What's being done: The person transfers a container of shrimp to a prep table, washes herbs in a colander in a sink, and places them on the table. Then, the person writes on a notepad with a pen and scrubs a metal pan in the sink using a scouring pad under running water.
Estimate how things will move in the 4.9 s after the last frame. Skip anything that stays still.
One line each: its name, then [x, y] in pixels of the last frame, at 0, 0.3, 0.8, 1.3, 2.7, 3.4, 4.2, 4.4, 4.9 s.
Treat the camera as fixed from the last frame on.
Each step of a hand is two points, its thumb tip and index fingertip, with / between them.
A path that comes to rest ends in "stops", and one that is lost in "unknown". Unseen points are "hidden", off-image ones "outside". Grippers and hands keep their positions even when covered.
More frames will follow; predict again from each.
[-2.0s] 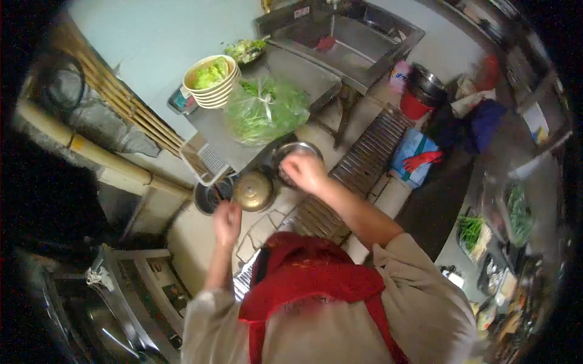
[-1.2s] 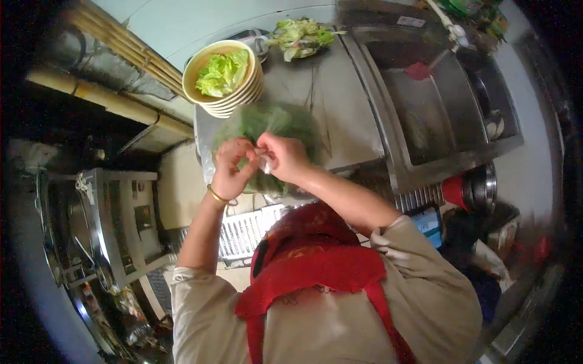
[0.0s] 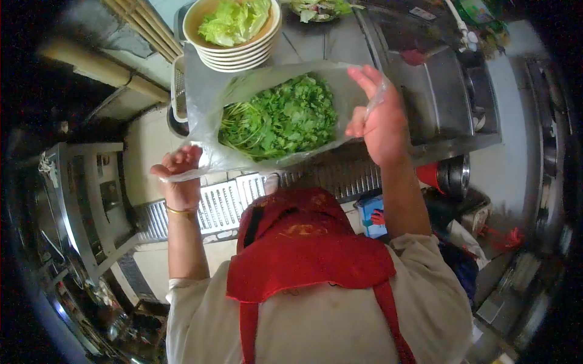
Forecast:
clear plastic bag of cilantro: [273, 118] [274, 114] [331, 117] [338, 101] [332, 96] stops
clear plastic container of shrimp: hidden hidden hidden hidden [416, 113] [401, 106] [414, 104] [417, 101] [442, 111]
left hand: [147, 174]/[178, 155] [165, 149]/[172, 101] [116, 115]/[162, 23] [284, 156]/[272, 83] [399, 106]/[389, 97] [377, 110]/[368, 110] [407, 113]/[394, 113] [415, 112]/[401, 106] [453, 126]/[438, 118]
right hand: [397, 100]/[365, 69] [400, 104]/[373, 65] [515, 94]/[487, 46] [288, 110]/[285, 99] [486, 155]/[489, 153] [413, 102]/[413, 87] [420, 104]/[418, 88] [420, 98]/[419, 84] [437, 102]/[431, 87]

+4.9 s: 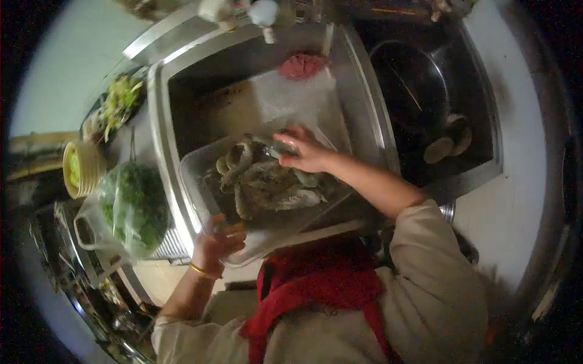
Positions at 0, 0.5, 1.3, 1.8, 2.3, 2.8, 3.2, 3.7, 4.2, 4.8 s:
clear plastic container of shrimp: [264, 188] [254, 265] [277, 252] [230, 268] [151, 330] outside outside outside hidden hidden
perforated metal colander: [447, 212] hidden hidden hidden hidden hidden hidden hidden hidden [443, 229]
left hand: [221, 236]/[223, 215] [217, 326]/[223, 304] [246, 314]/[243, 284] [232, 315]/[225, 281] [184, 359]/[173, 342] outside outside outside [174, 346]/[177, 346] [265, 250]/[258, 227]
right hand: [281, 163]/[277, 136] [259, 234]/[242, 204] [289, 230]/[267, 188] [229, 270]/[188, 238] [122, 290]/[119, 273] [141, 318]/[147, 312] [148, 309]/[149, 307] [155, 291]/[156, 288] [192, 287]/[185, 277] [421, 234]/[428, 238]

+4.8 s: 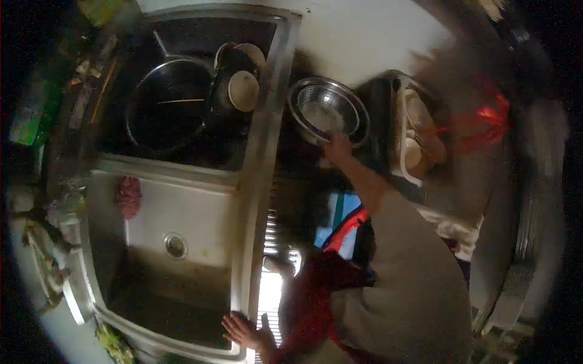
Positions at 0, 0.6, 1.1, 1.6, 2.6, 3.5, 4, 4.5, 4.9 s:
perforated metal colander: [325, 110] [319, 109] [295, 45] [158, 259] [167, 257] stops
left hand: [258, 312]/[229, 312] [252, 310]/[226, 313] [252, 318]/[225, 315] outside outside outside outside outside outside
right hand: [320, 140]/[330, 131] [325, 133]/[326, 130] [334, 117]/[336, 109] [177, 317]/[163, 316] outside outside outside outside outside

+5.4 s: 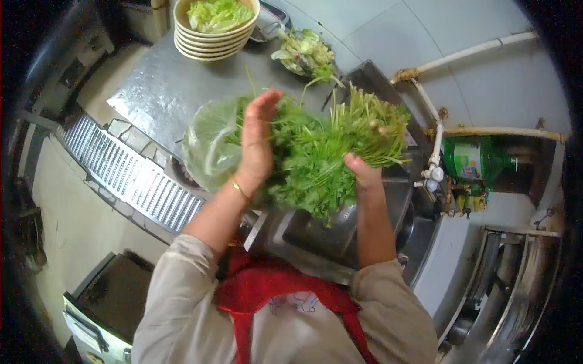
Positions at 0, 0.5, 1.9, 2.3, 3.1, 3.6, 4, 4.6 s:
clear plastic bag of cilantro: [221, 146] [224, 142] hidden [254, 142] stops
bunch of cilantro: [335, 153] [348, 157] [380, 231] [365, 195] [363, 194] [365, 192] [362, 196] [356, 190]
left hand: [251, 116]/[267, 89] [269, 145]/[263, 142] [434, 167]/[422, 161] [375, 178]/[367, 176] [371, 168]/[368, 165] [363, 174]/[364, 167] [356, 179]/[358, 172] [347, 181]/[343, 172]
right hand: [344, 156]/[357, 127] [380, 156]/[372, 138] [388, 226]/[385, 216] [371, 185]/[369, 178] [368, 175]/[366, 173] [369, 170]/[368, 167] [360, 169]/[357, 167] [364, 187]/[369, 183]

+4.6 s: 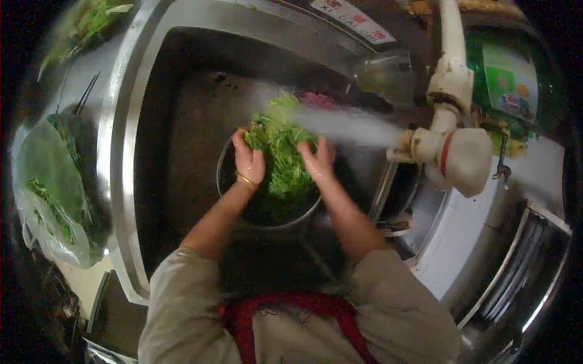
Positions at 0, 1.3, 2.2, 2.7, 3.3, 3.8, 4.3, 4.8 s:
bunch of cilantro: [283, 150] [286, 140] [284, 136] [285, 139] [277, 146] [284, 139] [281, 141] [279, 141]
left hand: [257, 142]/[248, 127] [257, 126]/[261, 122] [271, 131]/[273, 125] [254, 101]/[270, 105] [263, 113]/[272, 106] [249, 108]/[265, 108] [262, 114]/[273, 115] [268, 115]/[269, 120]
right hand: [301, 140]/[315, 127] [307, 116]/[301, 112] [295, 118]/[291, 116] [298, 115]/[292, 111] [269, 116]/[271, 106] [301, 93]/[299, 101] [293, 109]/[303, 104] [293, 109]/[288, 107]

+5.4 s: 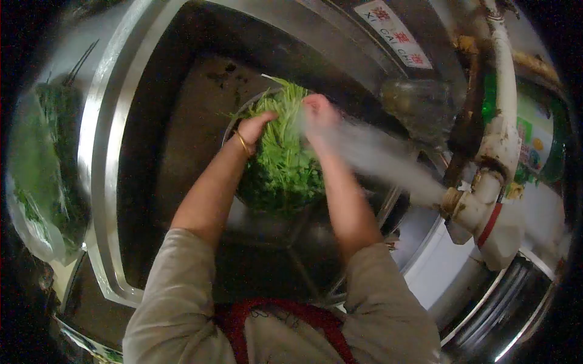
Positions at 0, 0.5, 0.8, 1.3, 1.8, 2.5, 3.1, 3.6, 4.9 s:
left hand: [275, 116]/[279, 118] [271, 117]/[274, 118] [265, 136]/[259, 126] [259, 135]/[258, 126] [259, 137]/[262, 128] [263, 159]/[248, 135] [302, 131]/[305, 122] [307, 146]/[310, 145] [271, 145]/[268, 141]
right hand: [302, 105]/[307, 102] [304, 108]/[308, 106] [307, 113]/[313, 106] [281, 140]/[286, 132] [277, 135]/[279, 128] [302, 109]/[306, 106] [305, 125]/[306, 120] [313, 146]/[314, 143] [276, 136]/[275, 128]

